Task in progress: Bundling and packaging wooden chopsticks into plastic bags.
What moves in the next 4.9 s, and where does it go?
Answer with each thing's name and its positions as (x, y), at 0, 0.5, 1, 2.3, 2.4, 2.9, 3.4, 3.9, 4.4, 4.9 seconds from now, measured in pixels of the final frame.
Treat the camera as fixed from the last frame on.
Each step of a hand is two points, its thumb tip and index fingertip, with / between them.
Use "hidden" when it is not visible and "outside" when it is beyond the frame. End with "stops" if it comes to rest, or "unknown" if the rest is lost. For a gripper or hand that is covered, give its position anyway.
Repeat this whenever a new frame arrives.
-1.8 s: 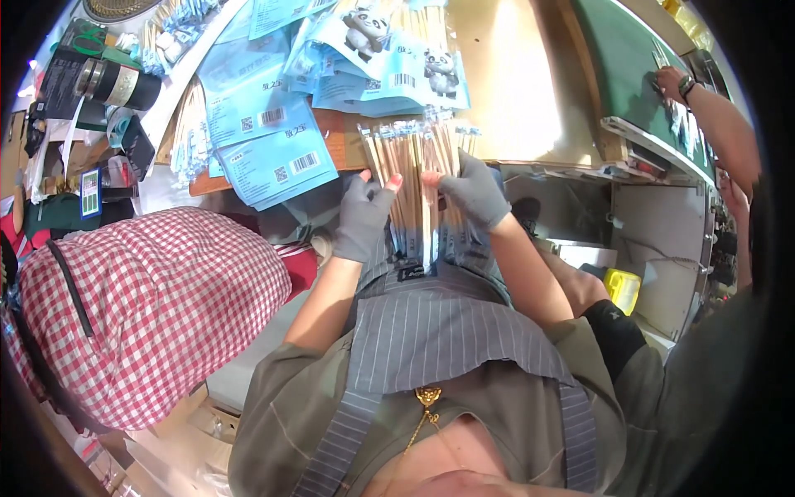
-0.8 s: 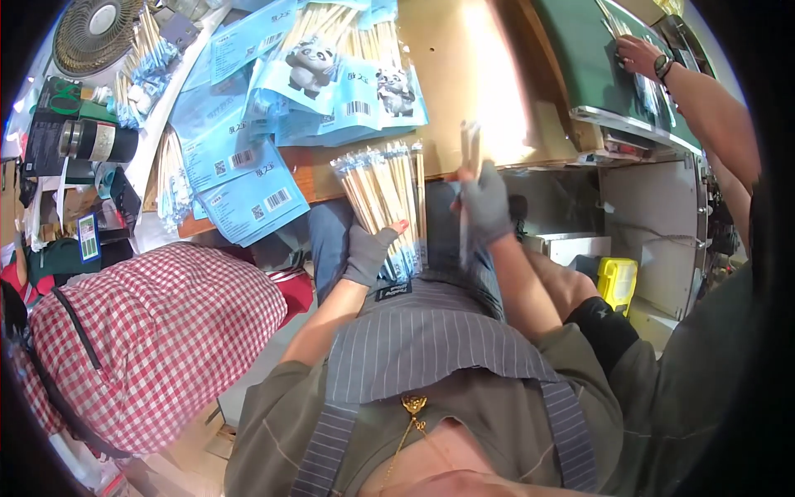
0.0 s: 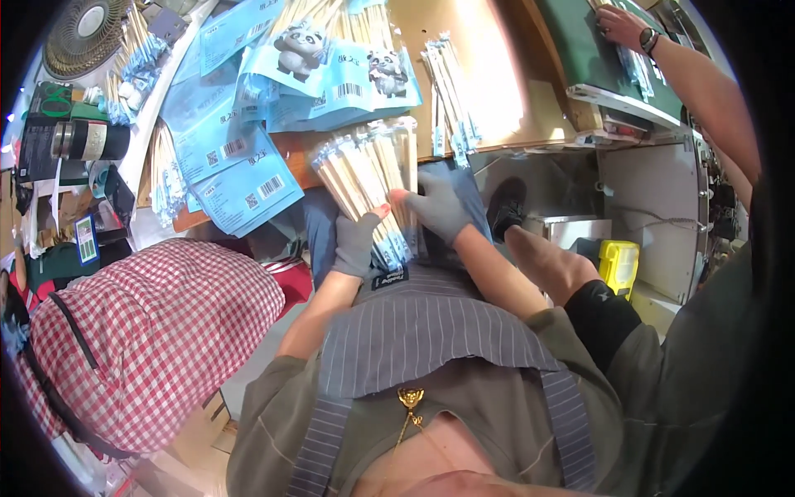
large bundle of wrapped chopsticks: (368, 196) (364, 198) (368, 194) (370, 193) (370, 193) (359, 203) (359, 203) (360, 202) (358, 202) (354, 207)
small bunch of wrapped chopsticks: hidden (429, 185) (440, 187) (462, 102) (467, 105) (467, 105) (467, 105) hidden hidden hidden
small bunch of wrapped chopsticks: hidden hidden hidden hidden hidden (410, 179) (424, 185) (431, 180) (448, 179) (457, 162)
left hand: (386, 208)/(380, 192) (383, 207)/(367, 188) (382, 206)/(366, 187) (386, 208)/(369, 186) (386, 208)/(369, 188) (375, 212)/(372, 194) (375, 215)/(380, 191) stops
right hand: (399, 193)/(405, 188) (420, 182)/(416, 180) (434, 178)/(416, 175) (453, 82)/(475, 65) (473, 74)/(493, 67) (399, 188)/(397, 187) (405, 186)/(405, 194) (404, 192)/(409, 180) (433, 178)/(425, 159) (433, 176)/(420, 153)

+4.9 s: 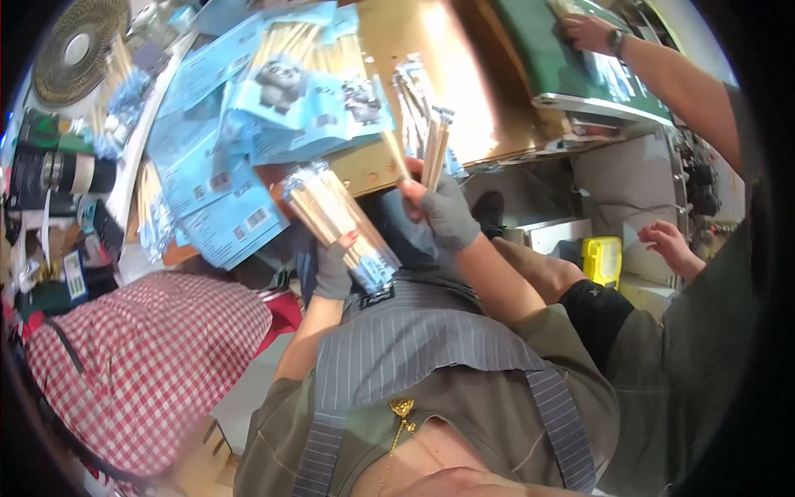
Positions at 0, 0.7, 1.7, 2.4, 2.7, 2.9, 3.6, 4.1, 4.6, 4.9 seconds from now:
small bunch of wrapped chopsticks: (430, 168) (423, 96) (409, 109) (409, 109) (409, 109) hidden hidden hidden hidden hidden
small bunch of wrapped chopsticks: hidden hidden (395, 203) (400, 203) (398, 198) (414, 117) (414, 109) hidden hidden hidden
small bunch of wrapped chopsticks: hidden hidden hidden hidden hidden hidden (381, 210) (387, 206) (397, 205) (391, 202)
right hand: (408, 183)/(396, 165) (412, 106)/(435, 91) (406, 184)/(377, 187) (396, 192)/(380, 185) (392, 192)/(383, 186) (403, 125)/(414, 110) (378, 193)/(370, 195) (388, 183)/(383, 193) (385, 194)/(402, 199) (374, 207)/(383, 200)

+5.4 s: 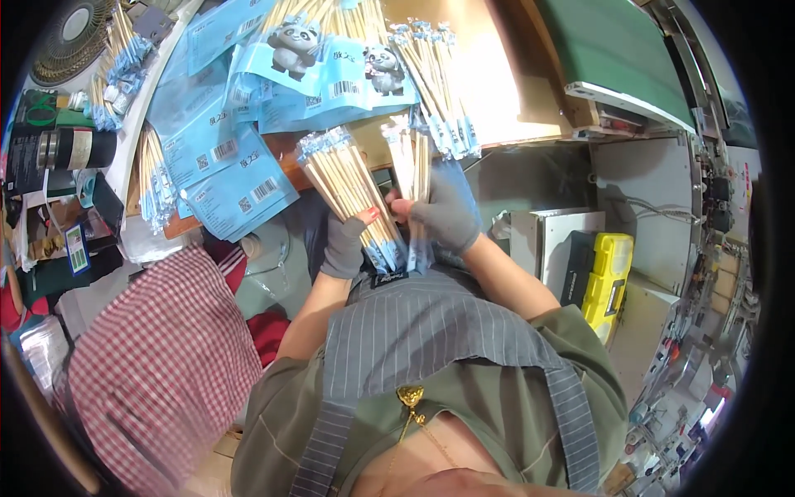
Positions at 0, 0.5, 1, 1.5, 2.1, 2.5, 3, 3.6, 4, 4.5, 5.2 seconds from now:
large bundle of wrapped chopsticks: (352, 196) (368, 192) (365, 193) (364, 191) (365, 191) (363, 191) (361, 188) (360, 190) (370, 193) (377, 190) (370, 193)
small bunch of wrapped chopsticks: (412, 189) (460, 93) (476, 95) hidden hidden hidden hidden hidden hidden hidden hidden
small bunch of wrapped chopsticks: hidden hidden (426, 185) (420, 187) (428, 187) (428, 187) (430, 193) (431, 193) (426, 167) (451, 91) hidden
left hand: (371, 212)/(372, 190) (385, 210)/(385, 190) (385, 208)/(386, 188) (388, 207)/(386, 188) (390, 207)/(391, 183) (386, 208)/(385, 185) (386, 209)/(386, 185) (385, 209)/(386, 189) (399, 209)/(390, 188) (399, 209)/(401, 191) (391, 210)/(389, 188)
right hand: (404, 195)/(400, 175) (434, 88)/(461, 73) (419, 185)/(406, 182) (432, 193)/(416, 183) (431, 194)/(425, 175) (429, 195)/(422, 176) (441, 191)/(421, 185) (426, 205)/(414, 187) (417, 183)/(416, 168) (432, 100)/(462, 70) (433, 182)/(419, 177)

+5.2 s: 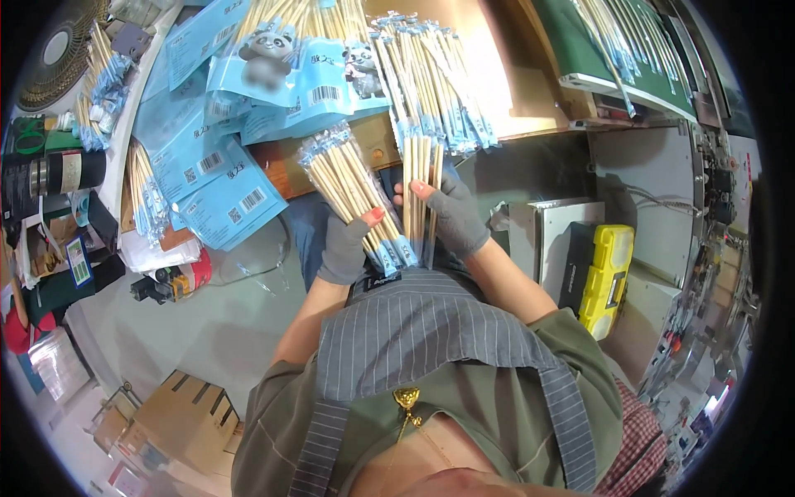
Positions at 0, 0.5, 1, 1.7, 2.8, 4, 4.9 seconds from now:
large bundle of wrapped chopsticks: (356, 196) (355, 194) (356, 194) (380, 139) (363, 150) (361, 134) (354, 155)
small bunch of wrapped chopsticks: (420, 193) (432, 178) (406, 90) hidden hidden hidden hidden
small bunch of wrapped chopsticks: hidden hidden hidden hidden (437, 152) (432, 115) (414, 126)
left hand: (378, 213)/(376, 190) (378, 213)/(374, 188) (374, 210)/(374, 193) (401, 155)/(403, 140) (383, 153)/(387, 129) (373, 124)/(372, 106) (353, 134)/(373, 128)
right hand: (419, 183)/(405, 178) (430, 159)/(421, 149) (387, 69)/(426, 45) (404, 132)/(398, 128) (430, 125)/(451, 137) (408, 90)/(423, 90) (408, 102)/(396, 103)

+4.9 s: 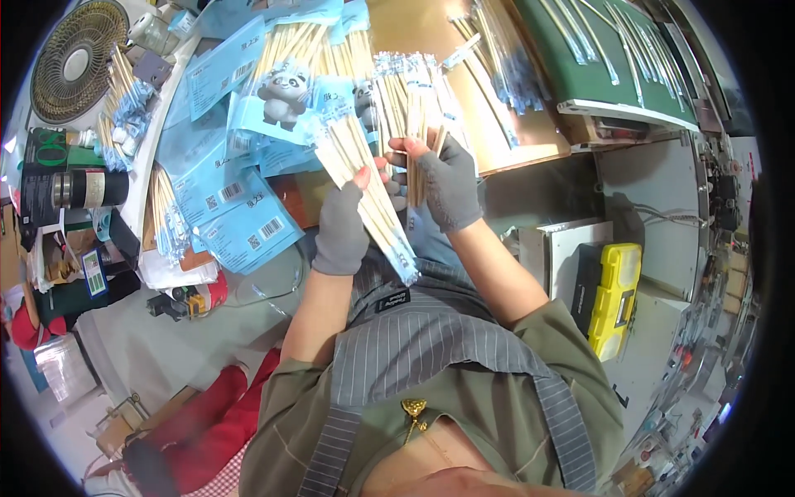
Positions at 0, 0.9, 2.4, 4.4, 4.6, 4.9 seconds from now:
large bundle of wrapped chopsticks: (365, 189) (374, 197) (378, 225) (480, 59) (454, 94) (422, 203)
small bunch of wrapped chopsticks: (420, 162) (419, 174) (431, 215) hidden hidden hidden
left hand: (364, 170)/(383, 163) (384, 186)/(388, 169) (377, 226)/(389, 213) (473, 138)/(440, 60) (455, 135)/(448, 77) (435, 194)/(461, 184)
right hand: (413, 139)/(403, 139) (397, 159)/(396, 168) (399, 204)/(401, 204) (465, 117)/(456, 65) (441, 139)/(463, 35) (403, 126)/(374, 116)

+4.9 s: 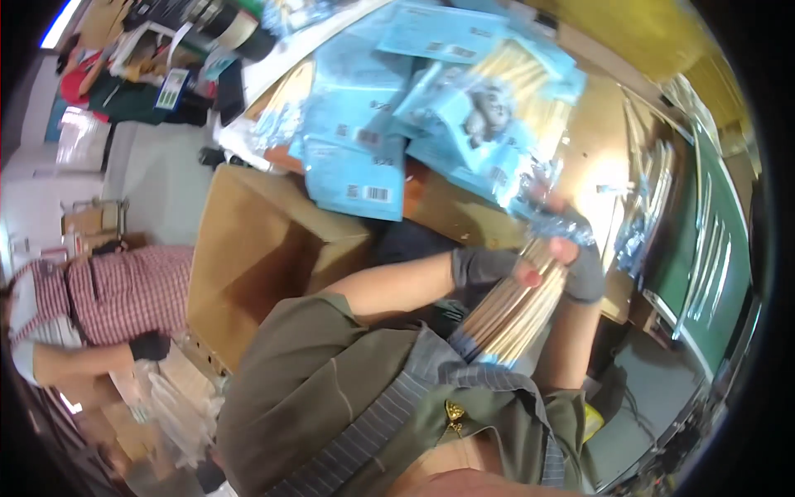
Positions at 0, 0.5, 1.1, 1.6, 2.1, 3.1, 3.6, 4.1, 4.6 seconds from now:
large bundle of wrapped chopsticks: (519, 296) (477, 307) (483, 308) (488, 329) (483, 348) (337, 314) (283, 296) hidden hidden
blue plastic packaging bag: (441, 34) (441, 34) (445, 29) (513, 216) (517, 235) (253, 296) (282, 322) hidden hidden
loose pile of wrapped chopsticks: (646, 205) (646, 205) (646, 205) (646, 205) (646, 205) (646, 205) (646, 205) (641, 192) (629, 175)
left hand: (533, 300)/(549, 299) (341, 131)/(349, 110) (415, 49)/(420, 37) (498, 249)/(496, 241) (505, 322)/(502, 299) (215, 323)/(220, 305) (313, 294)/(316, 300) (555, 165)/(559, 149) (624, 98)/(622, 91)
right hand: (557, 243)/(536, 198) (511, 244)/(503, 244) (516, 252)/(509, 253) (534, 273)/(521, 256) (536, 278)/(522, 264) (532, 86)/(507, 67) (297, 339)/(282, 314) (630, 211)/(661, 211) (625, 200)/(639, 201)

